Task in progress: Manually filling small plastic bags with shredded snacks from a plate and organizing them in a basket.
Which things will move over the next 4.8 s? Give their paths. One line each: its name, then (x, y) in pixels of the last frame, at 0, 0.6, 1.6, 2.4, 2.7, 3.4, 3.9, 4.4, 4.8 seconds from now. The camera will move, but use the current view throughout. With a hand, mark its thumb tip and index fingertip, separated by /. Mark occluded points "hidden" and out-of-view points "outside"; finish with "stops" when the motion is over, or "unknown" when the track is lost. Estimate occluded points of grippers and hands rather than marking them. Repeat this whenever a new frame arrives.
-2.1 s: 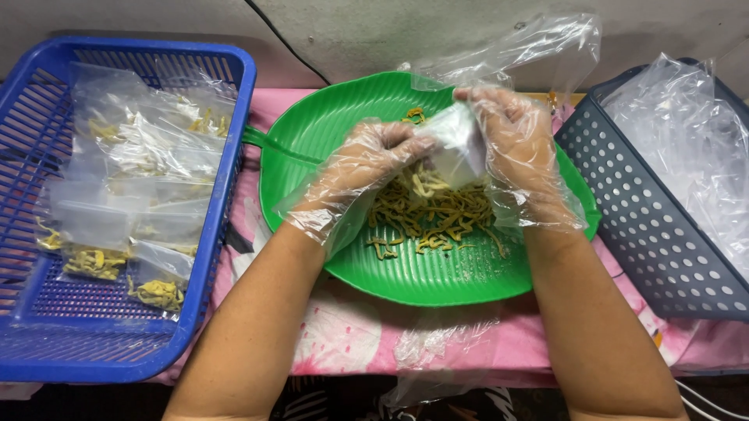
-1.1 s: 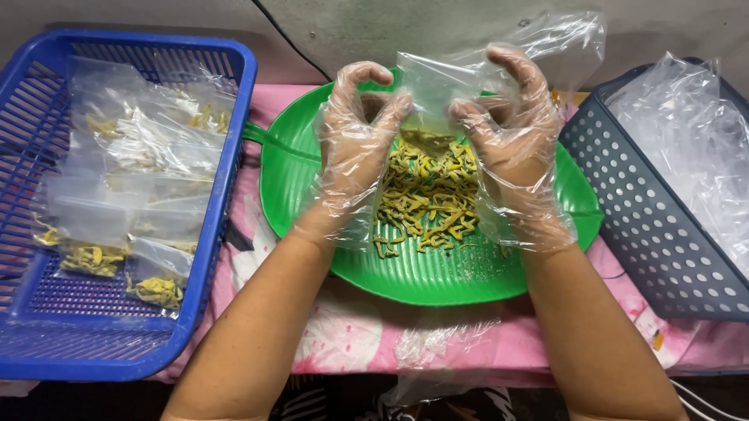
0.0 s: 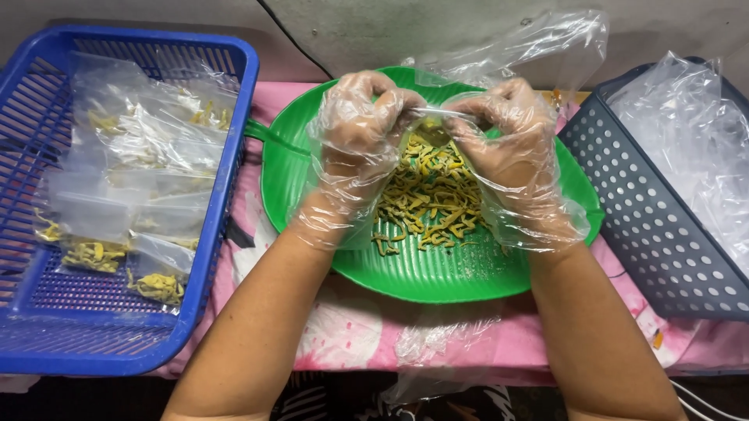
small clear plastic bag of snacks: (431, 126) (431, 126) (419, 116) (62, 194) outside (76, 243) (71, 249) (95, 291) (95, 291)
pile of yellow shredded snacks: (428, 196) (428, 196) (428, 196) (428, 196) (428, 196) (428, 196) (428, 196) (428, 196) (425, 182)
left hand: (419, 97)/(414, 102) (411, 100)/(405, 100) (405, 83)/(407, 93) (126, 193)/(89, 126) outside (59, 248)/(64, 236) (78, 223)/(69, 204) (254, 135)/(251, 132) (416, 202)/(421, 196)
right hand: (444, 115)/(449, 115) (411, 152)/(429, 96) (423, 125)/(431, 71) (90, 162)/(127, 161) (14, 210)/(46, 212) (111, 246)/(127, 233) (91, 250)/(106, 239) (254, 167)/(251, 154) (427, 202)/(419, 143)

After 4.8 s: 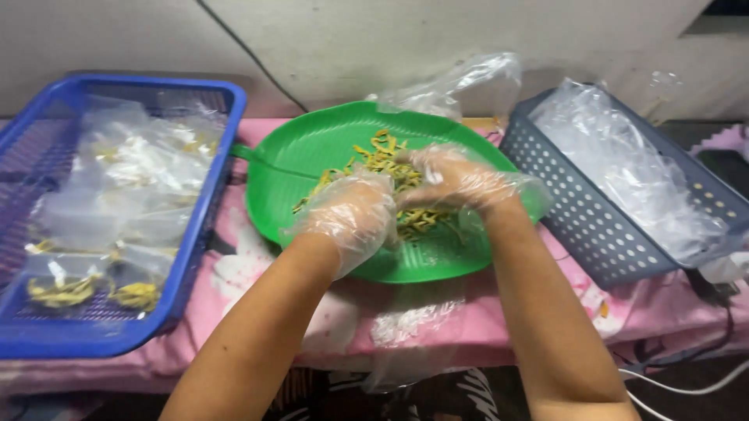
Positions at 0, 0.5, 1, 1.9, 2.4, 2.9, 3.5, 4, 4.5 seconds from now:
pile of yellow shredded snacks: (389, 181) (409, 180) (418, 179) (429, 165) (432, 185) (428, 192) (410, 190) stops
left hand: (384, 203)/(393, 203) (376, 200)/(394, 184) (396, 188)/(409, 168) (405, 176)/(415, 151) (426, 183)/(414, 148) (430, 163)/(407, 171) (465, 117)/(447, 146) (630, 82)/(643, 78) (631, 43)/(614, 42)
right hand: (396, 205)/(390, 158) (423, 205)/(399, 171) (430, 171)/(402, 147) (452, 176)/(425, 143) (434, 154)/(437, 140) (435, 150)/(431, 151) (579, 141)/(639, 125) (562, 147)/(603, 120) (589, 144)/(594, 133)

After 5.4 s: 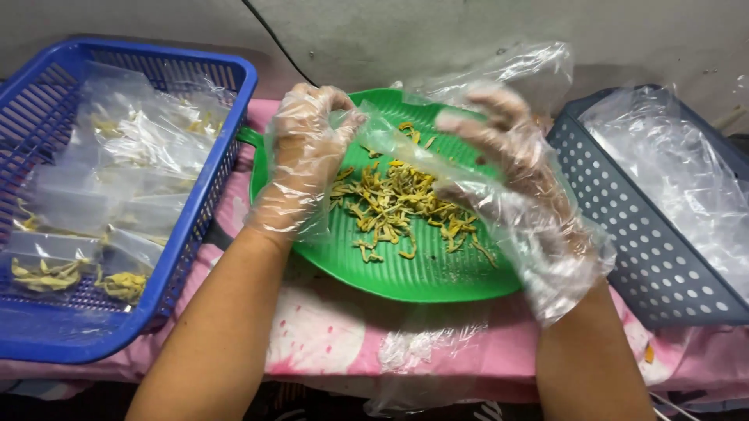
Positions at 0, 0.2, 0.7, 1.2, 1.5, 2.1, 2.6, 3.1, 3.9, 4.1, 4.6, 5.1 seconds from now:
long clear plastic bag with rolled rim: (451, 173) (441, 170) (435, 121) (415, 116) (418, 118) (447, 138) (434, 148) (453, 132) (444, 145) (442, 144) (436, 136) (436, 136)
left hand: (362, 115)/(349, 112) (363, 121)/(335, 129) (346, 99)/(328, 122) (303, 60)/(305, 91) (381, 94)/(375, 102) (433, 150)/(411, 164) (424, 155)/(413, 174) (443, 143)/(442, 144) (430, 144)/(439, 162) (444, 157)/(428, 171) (430, 124)/(432, 140) (428, 147)/(426, 148)
right hand: (435, 190)/(447, 118) (439, 188)/(437, 163) (512, 124)/(498, 149) (489, 126)/(492, 118) (461, 134)/(462, 115) (468, 127)/(458, 149) (429, 149)/(441, 133) (460, 145)/(465, 125) (445, 145)/(452, 140) (447, 140)/(440, 138) (440, 148)/(438, 142) (445, 140)/(451, 130)

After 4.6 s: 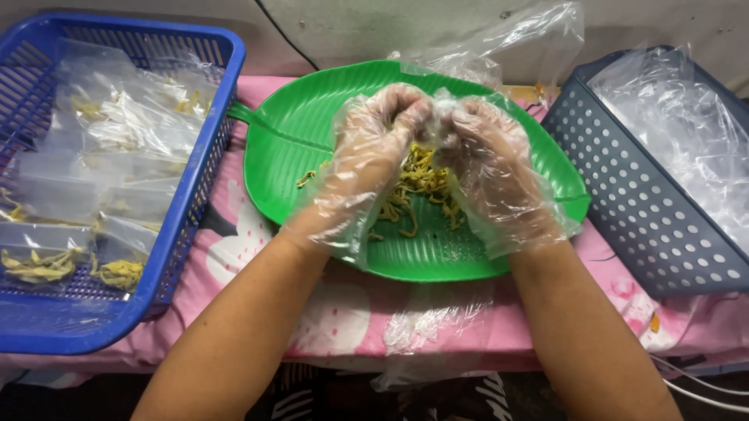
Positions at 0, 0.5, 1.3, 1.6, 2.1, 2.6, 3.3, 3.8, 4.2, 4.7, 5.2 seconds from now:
long clear plastic bag with rolled rim: (438, 112) (438, 112) (427, 105) (424, 106) (431, 104) (431, 106) (443, 81) (421, 110) (388, 87) (401, 99) (399, 92)
left hand: (431, 100)/(434, 117) (430, 124)/(428, 126) (437, 129)/(431, 121) (420, 123)/(412, 118) (408, 128)/(411, 111) (436, 139)/(419, 49) (341, 99)/(364, 20) (418, 132)/(426, 60) (392, 102)/(375, 38) (396, 113)/(390, 54) (392, 117)/(384, 50)
right hand: (442, 125)/(440, 119) (447, 116)/(453, 105) (429, 134)/(434, 132) (435, 123)/(435, 131) (435, 123)/(438, 122) (465, 115)/(442, 106) (524, 102)/(511, 101) (458, 123)/(439, 107) (495, 93)/(482, 75) (421, 153)/(423, 144) (483, 93)/(488, 86)

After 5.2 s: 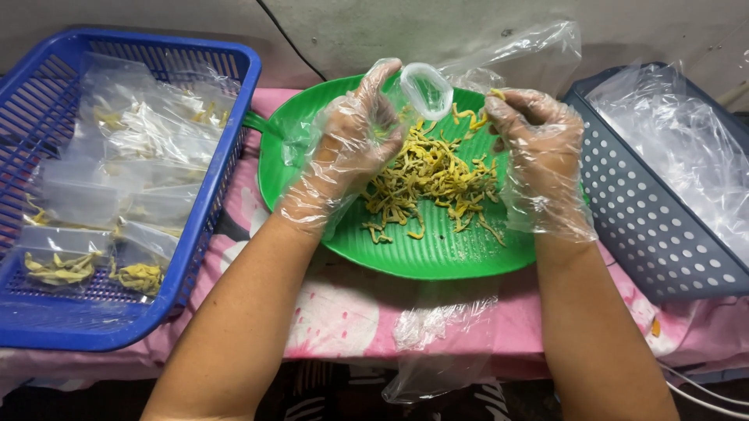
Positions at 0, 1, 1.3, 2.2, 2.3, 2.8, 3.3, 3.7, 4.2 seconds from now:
long clear plastic bag with rolled rim: (407, 103) (437, 127) (440, 131) (413, 99) (409, 105) (401, 155) (424, 154) (422, 154) (410, 93)
left hand: (401, 126)/(395, 64) (422, 145)/(437, 94) (426, 152)/(439, 92) (421, 126)/(414, 86) (425, 137)/(414, 85) (407, 127)/(412, 94) (427, 140)/(437, 124) (421, 142)/(433, 131) (410, 92)/(409, 76)
right hand: (488, 104)/(492, 98) (496, 100)/(513, 96) (475, 105)/(491, 102) (451, 108)/(448, 96) (452, 94)/(450, 90) (476, 149)/(471, 137) (463, 170)/(467, 168) (438, 147)/(449, 139) (458, 100)/(453, 86)

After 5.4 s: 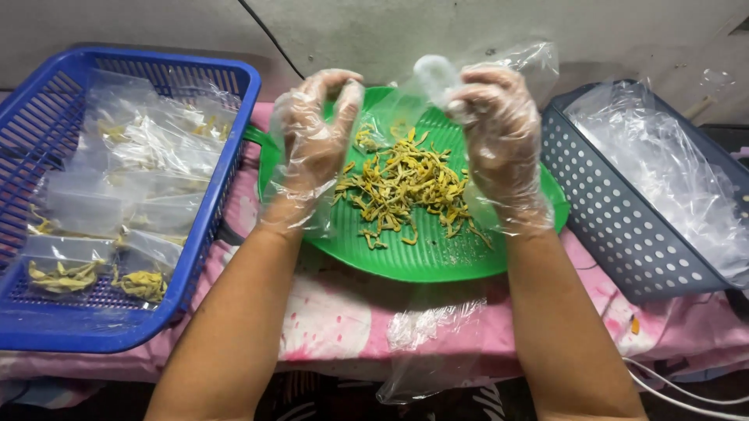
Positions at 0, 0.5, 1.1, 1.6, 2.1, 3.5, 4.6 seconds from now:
long clear plastic bag with rolled rim: (404, 103) (404, 110) (394, 108) (397, 111) (401, 108) (420, 114) (459, 96)
left hand: (356, 86)/(359, 80) (404, 122)/(401, 98) (393, 115)/(388, 85) (396, 115)/(391, 89) (404, 114)/(397, 87) (410, 114)/(412, 94) (412, 147)/(405, 125)
right hand: (451, 103)/(460, 91) (423, 125)/(417, 100) (432, 166)/(432, 151) (434, 149)/(439, 142) (475, 104)/(479, 107) (458, 119)/(438, 100) (542, 71)/(524, 79)

